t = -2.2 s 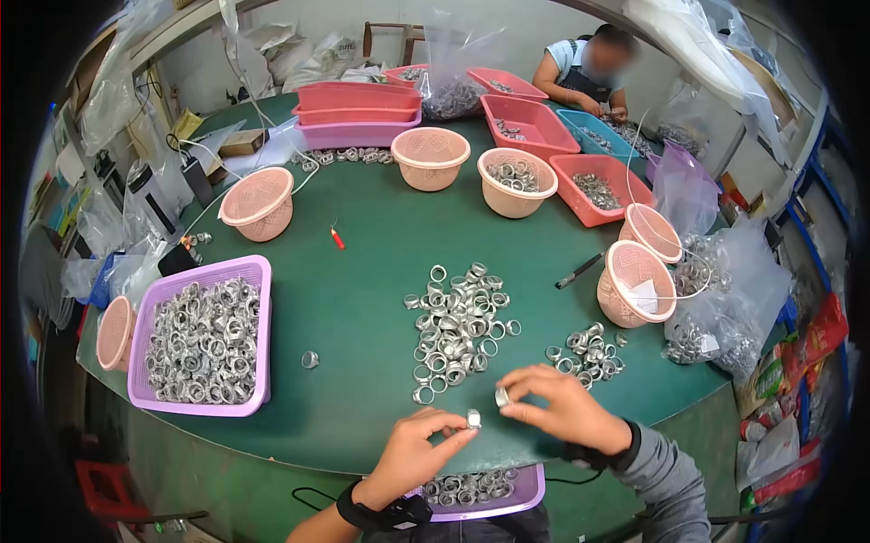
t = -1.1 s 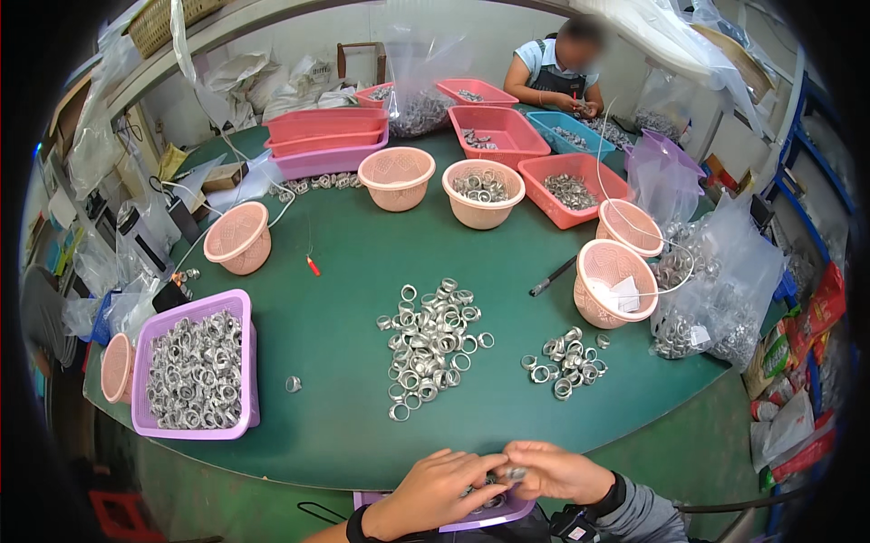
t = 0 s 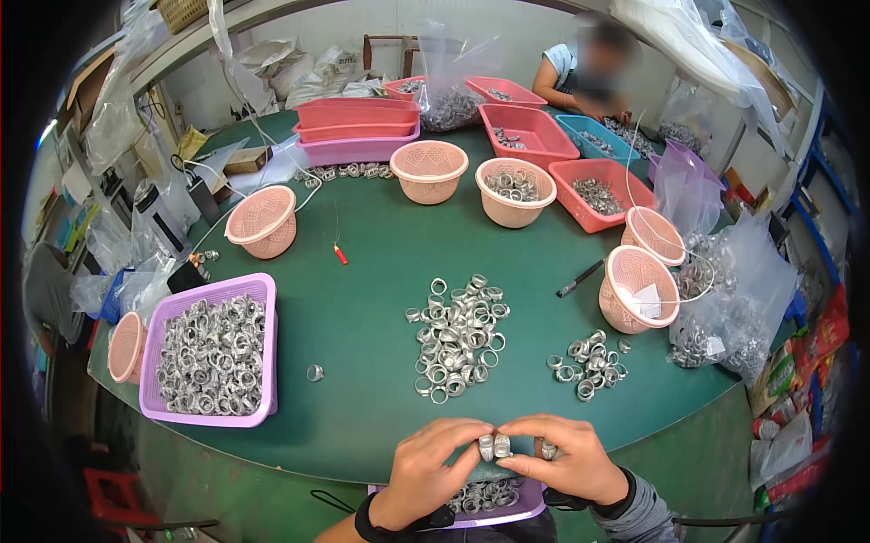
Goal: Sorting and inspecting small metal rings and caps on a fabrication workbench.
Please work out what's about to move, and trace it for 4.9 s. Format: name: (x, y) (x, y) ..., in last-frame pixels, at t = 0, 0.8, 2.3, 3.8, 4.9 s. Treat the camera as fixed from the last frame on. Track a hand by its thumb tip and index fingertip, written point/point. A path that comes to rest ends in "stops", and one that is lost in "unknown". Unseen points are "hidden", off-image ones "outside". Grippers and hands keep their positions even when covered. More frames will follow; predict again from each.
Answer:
silver metal ring: (485, 447) (501, 459) hidden hidden hidden
silver metal ring: (502, 445) (515, 456) hidden hidden hidden
silver metal ring: hidden hidden hidden (516, 462) (544, 461)
left hand: (481, 442)/(487, 426) (488, 450)/(507, 440) (457, 416)/(462, 387) (492, 459)/(498, 448) (517, 479)/(505, 468)
right hand: (504, 463)/(503, 432) (516, 475)/(515, 441) (522, 330)/(528, 314) (519, 455)/(516, 446) (549, 428)/(550, 449)

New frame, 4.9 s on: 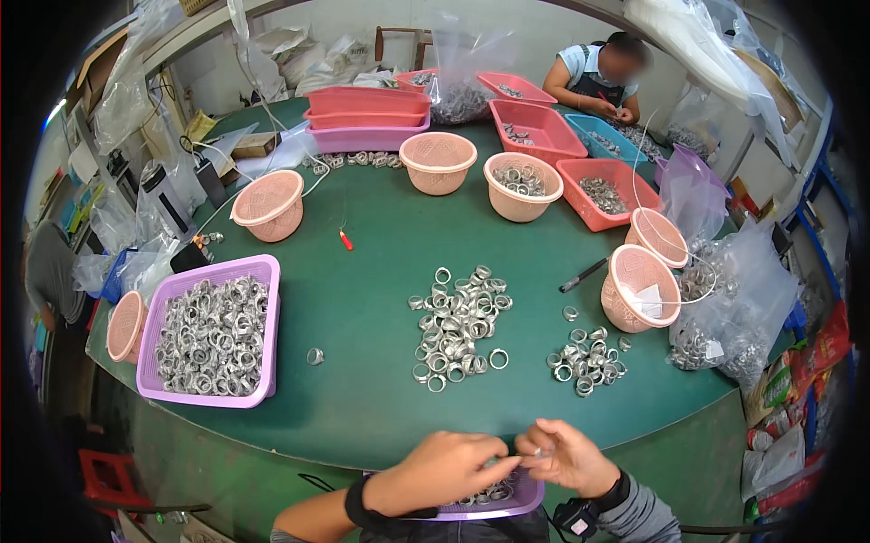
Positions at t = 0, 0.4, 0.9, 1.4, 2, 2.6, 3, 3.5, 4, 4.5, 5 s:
silver metal ring: (499, 358) (498, 366) (499, 445) (514, 447) (595, 402) hidden hidden hidden hidden hidden hidden
silver metal ring: hidden hidden hidden hidden hidden hidden (430, 406) (442, 431) (485, 438) (487, 443) hidden
silver metal ring: hidden hidden hidden hidden hidden hidden hidden (500, 369) (501, 436) (507, 443) hidden
left hand: (512, 469)/(499, 458) (442, 394)/(429, 391) (470, 462)/(475, 450) (486, 466)/(490, 453) (463, 409)/(459, 395) (447, 389)/(439, 372) (431, 419)/(418, 403) (443, 444)/(430, 426) (478, 433)/(488, 424) (482, 438)/(488, 428) (452, 412)/(437, 412)
right hand: (544, 420)/(545, 440) (498, 370)/(511, 361) (501, 460)/(495, 430) (506, 461)/(507, 433) (586, 373)/(571, 397) (562, 351)/(564, 337) (540, 335)/(539, 328) (499, 369)/(505, 359) (500, 434)/(496, 436) (505, 443)/(495, 435) (475, 399)/(493, 414)

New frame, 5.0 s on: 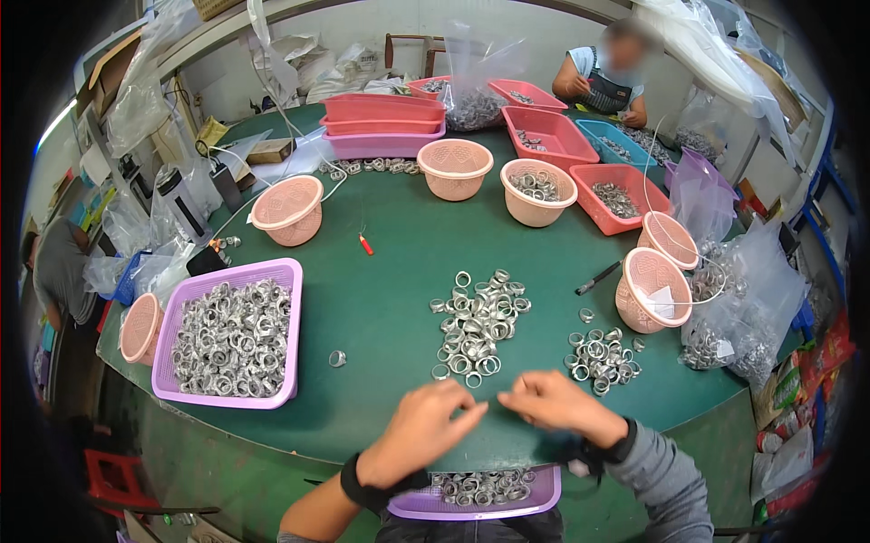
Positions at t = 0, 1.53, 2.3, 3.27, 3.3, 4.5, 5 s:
silver metal ring: hidden (514, 427) (534, 434) hidden hidden hidden hidden
silver metal ring: hidden (536, 432) (548, 446) hidden hidden hidden hidden
silver metal ring: hidden hidden hidden hidden hidden (496, 423) (541, 433)
silver metal ring: hidden hidden hidden hidden hidden (567, 413) (590, 438)
left hand: (480, 411)/(465, 411) (517, 424)/(515, 416) (526, 437)/(525, 422) (474, 391)/(475, 372) (473, 389)/(475, 368) (490, 429)/(488, 409) (548, 449)/(546, 417)
right hand: (502, 398)/(519, 413) (535, 428)/(537, 420) (545, 420)/(525, 411) (601, 342)/(601, 323) (600, 339)/(600, 319) (575, 422)/(560, 401) (597, 439)/(586, 422)

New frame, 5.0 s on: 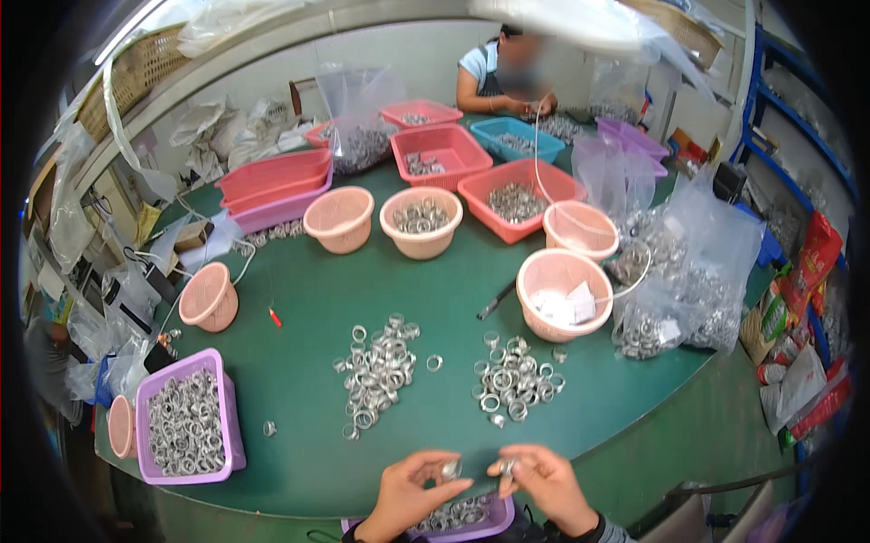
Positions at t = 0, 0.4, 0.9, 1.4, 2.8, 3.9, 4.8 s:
silver metal ring: (451, 470) (466, 478) (439, 492) hidden hidden hidden hidden
silver metal ring: (507, 467) (482, 477) (466, 486) hidden hidden hidden hidden
silver metal ring: hidden hidden hidden hidden (388, 450) (445, 494) hidden
silver metal ring: hidden hidden hidden hidden (460, 457) (462, 478) hidden
left hand: (463, 483)/(454, 454) (479, 494)/(462, 461) (455, 505)/(442, 484) (459, 507)/(455, 489) (385, 464)/(386, 458) (447, 509)/(442, 500) (367, 421)/(360, 420)
right hand: (513, 468)/(500, 451) (484, 473)/(473, 461) (465, 487)/(455, 465) (518, 422)/(514, 440) (466, 457)/(458, 446) (474, 475)/(450, 460) (406, 392)/(411, 382)

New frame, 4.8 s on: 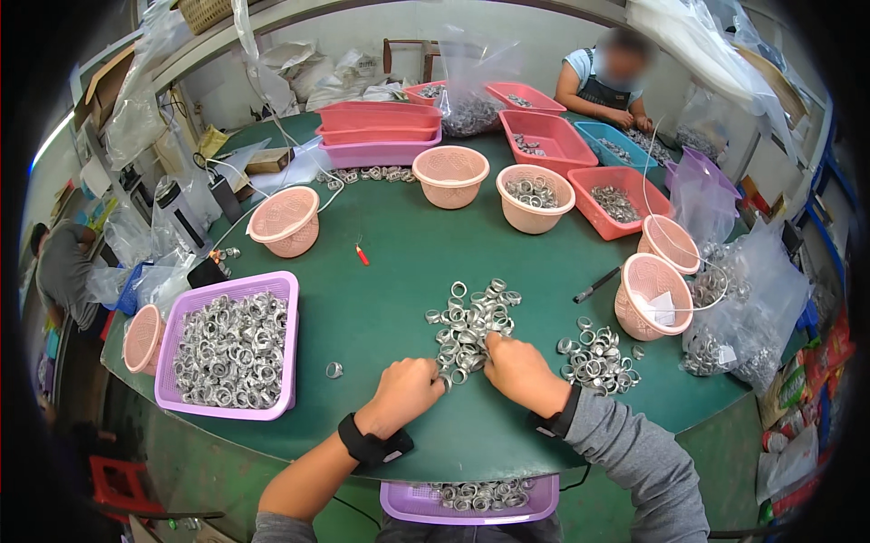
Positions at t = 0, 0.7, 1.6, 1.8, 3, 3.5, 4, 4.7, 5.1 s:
silver metal ring: (444, 381) (502, 429) hidden hidden hidden hidden hidden hidden hidden
silver metal ring: hidden (516, 427) (567, 405) (568, 364) hidden hidden hidden hidden hidden
silver metal ring: hidden hidden hidden hidden (515, 434) (540, 453) hidden hidden hidden
silver metal ring: hidden hidden hidden hidden hidden hidden hidden (494, 442) (521, 460)
silver metal ring: hidden hidden hidden hidden (500, 364) (500, 364) (502, 372) (509, 447) (548, 451)
left hand: (439, 381)/(430, 380) (490, 426)/(498, 413) (473, 412)/(484, 393) (484, 368)/(485, 347) (486, 439)/(496, 436) (519, 468)/(524, 432) (463, 389)/(451, 382) (487, 457)/(489, 446) (507, 476)/(515, 465)
right hand: (488, 358)/(495, 349) (513, 424)/(504, 426) (549, 382)/(564, 400) (544, 347)/(555, 355) (507, 427)/(499, 429) (533, 420)/(527, 442) (506, 369)/(515, 364) (511, 443)/(510, 434) (541, 448)/(524, 434)

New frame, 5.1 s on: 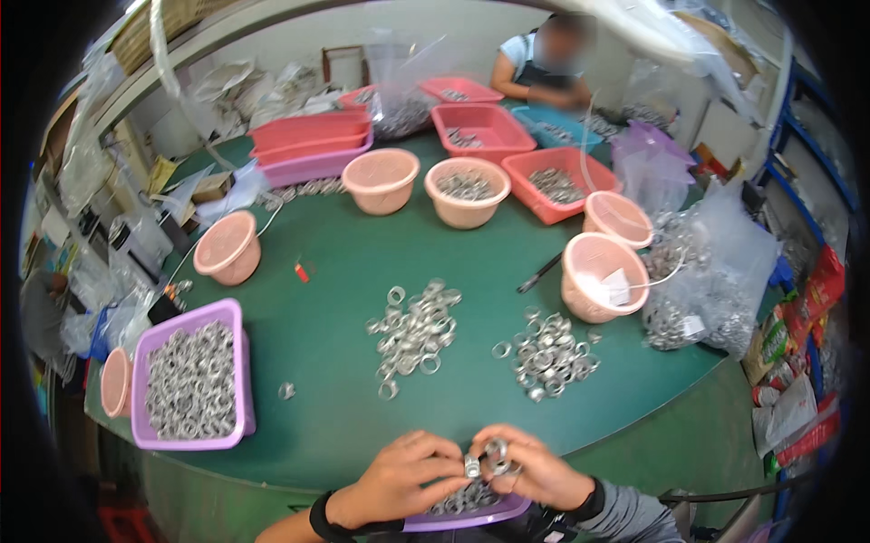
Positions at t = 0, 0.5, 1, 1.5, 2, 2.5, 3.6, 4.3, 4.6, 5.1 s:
silver metal ring: (498, 455) (522, 403) hidden hidden hidden hidden hidden hidden hidden hidden
silver metal ring: hidden hidden hidden (392, 388) (415, 433) (452, 457) hidden hidden hidden hidden
silver metal ring: hidden hidden hidden (455, 299) (450, 398) (465, 468) hidden hidden hidden hidden
silver metal ring: hidden hidden hidden hidden hidden hidden hidden (446, 430) (455, 441) (533, 421)
left hand: (461, 483)/(464, 472) (435, 473)/(438, 464) (405, 455)/(401, 437) (392, 400)/(383, 384) (412, 453)/(410, 440) (451, 477)/(449, 465) (408, 404)/(405, 392) (425, 437)/(433, 436) (441, 443)/(448, 443) (466, 416)/(468, 399)
right hand: (496, 450)/(476, 438) (507, 382)/(504, 383) (498, 353)/(507, 332) (456, 328)/(457, 311) (452, 413)/(442, 373) (470, 453)/(460, 442) (453, 404)/(469, 414) (452, 425)/(446, 415) (462, 434)/(458, 424) (538, 398)/(521, 400)

